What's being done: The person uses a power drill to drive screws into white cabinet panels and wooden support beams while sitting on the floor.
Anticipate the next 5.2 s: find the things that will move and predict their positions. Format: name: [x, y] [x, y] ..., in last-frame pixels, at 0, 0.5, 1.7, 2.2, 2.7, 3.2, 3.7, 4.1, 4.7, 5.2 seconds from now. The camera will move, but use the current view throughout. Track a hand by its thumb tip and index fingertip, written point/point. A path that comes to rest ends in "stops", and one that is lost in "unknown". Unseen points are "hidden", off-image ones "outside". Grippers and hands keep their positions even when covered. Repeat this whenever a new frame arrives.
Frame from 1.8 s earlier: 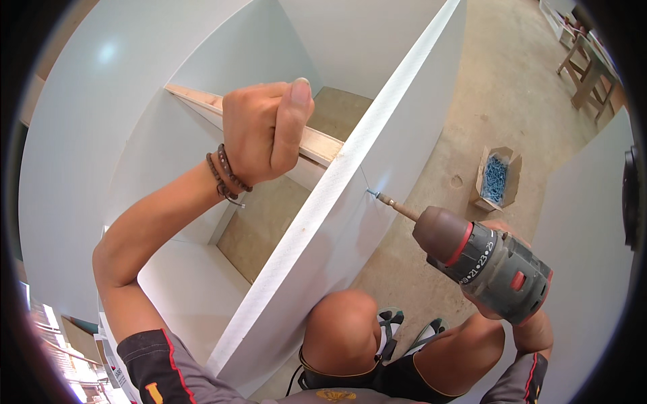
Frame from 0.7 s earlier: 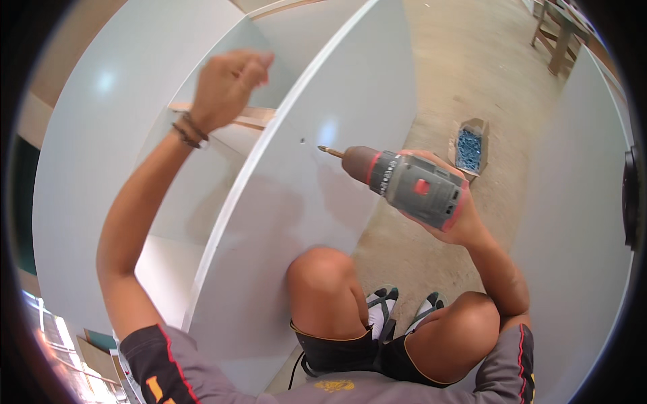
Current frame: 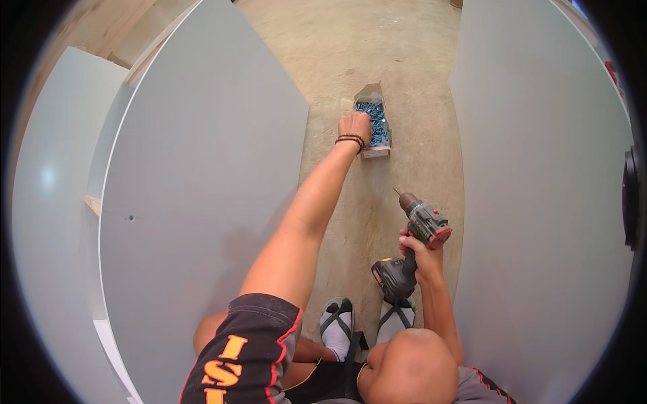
gray and red cordless drill: [423, 226] [421, 229] [364, 229] [366, 229] [364, 225] [362, 218] [351, 216] [346, 214] [334, 206] [405, 206]
blue screw: hidden hidden [276, 183] [270, 182] [266, 185] [271, 177] [263, 177] stops
left hand: [370, 128]/[365, 127] [372, 117]/[367, 115] [277, 186]/[294, 184] [274, 185]/[290, 182] [267, 188]/[282, 181] [342, 218]/[355, 187] [321, 220]/[336, 188] [322, 213]/[334, 186] [305, 204]/[327, 177] [340, 176]/[344, 170]
right hand: [403, 240]/[407, 231] [401, 241]/[404, 232] [344, 253]/[347, 234] [349, 251]/[347, 235] [352, 259]/[351, 229] [351, 253]/[349, 222] [340, 253]/[339, 223] [335, 250]/[336, 227] [327, 235]/[325, 199] [378, 221]/[385, 202]

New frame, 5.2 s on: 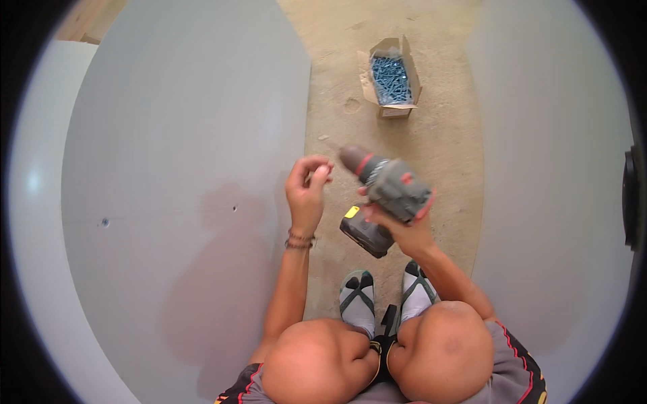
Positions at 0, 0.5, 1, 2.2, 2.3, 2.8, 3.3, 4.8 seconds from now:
gray and red cordless drill: [392, 192] [472, 206] [463, 205] [425, 210] [423, 211] [421, 207] [420, 206] [416, 203]
left hand: [319, 170]/[322, 161] [392, 86]/[391, 89] [387, 82]/[385, 80] [366, 161]/[365, 168] [364, 163]/[362, 170] [371, 161]/[379, 168] [367, 163]/[376, 167] [406, 177]/[414, 183]
right hand: [366, 214]/[370, 191] [450, 209]/[458, 194] [439, 213]/[446, 197] [413, 224]/[410, 214] [411, 224]/[408, 216] [411, 219]/[405, 208] [408, 222]/[405, 215] [406, 222]/[404, 216]

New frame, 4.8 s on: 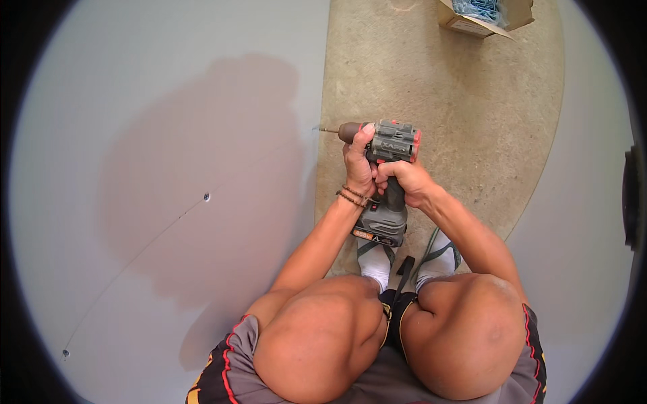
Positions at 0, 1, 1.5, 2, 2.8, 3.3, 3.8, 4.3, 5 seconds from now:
gray and red cordless drill: [388, 149] [384, 143] [441, 144] [607, 162] [609, 163] [612, 149] [574, 134] [577, 104] hidden
cardboard box of blue screws: [479, 12] [479, 12] [479, 12] outside outside outside outside outside hidden
blue screw: hidden hidden hidden hidden hidden hidden [470, 13] outside hidden
left hand: [364, 126]/[387, 127] [359, 121]/[386, 119] [383, 91]/[366, 86] [443, 27]/[444, 31] [466, 32]/[462, 32] [508, 26]/[503, 24] [454, 2]/outside outside unknown
right hand: [379, 174]/[376, 168] [371, 167]/[370, 158] [424, 167]/[423, 140] [584, 160]/[594, 141] [582, 161]/[597, 143] [585, 153]/[602, 131] [537, 158]/[556, 108] [530, 133]/[546, 45] unknown

